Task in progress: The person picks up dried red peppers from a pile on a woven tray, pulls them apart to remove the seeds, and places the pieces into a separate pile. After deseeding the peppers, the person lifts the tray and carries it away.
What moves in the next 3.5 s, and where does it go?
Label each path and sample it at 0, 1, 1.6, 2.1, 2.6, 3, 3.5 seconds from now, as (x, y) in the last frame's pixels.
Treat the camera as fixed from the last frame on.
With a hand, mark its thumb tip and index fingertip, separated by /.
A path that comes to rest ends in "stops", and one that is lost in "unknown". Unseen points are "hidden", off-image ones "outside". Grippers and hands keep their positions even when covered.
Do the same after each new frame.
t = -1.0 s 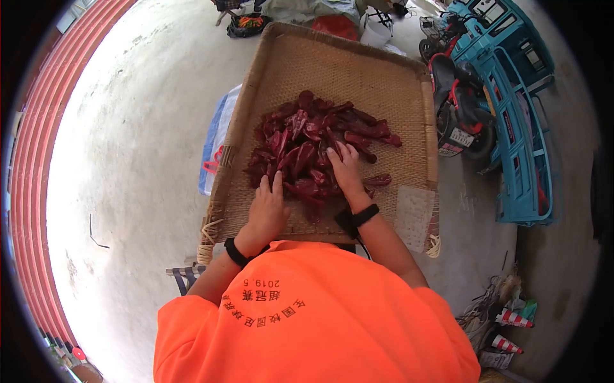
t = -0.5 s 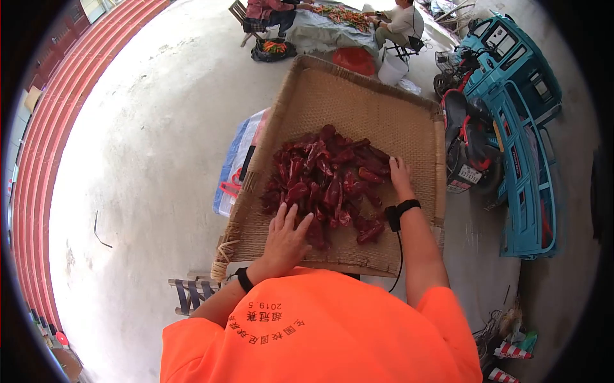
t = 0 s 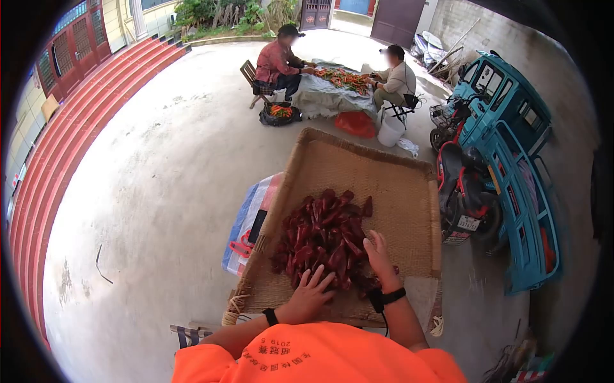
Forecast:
left hand: (328, 308)/(332, 295) (280, 306)/(278, 286) (287, 302)/(283, 286) unknown
right hand: (365, 241)/(372, 231) (361, 265)/(373, 255) unknown

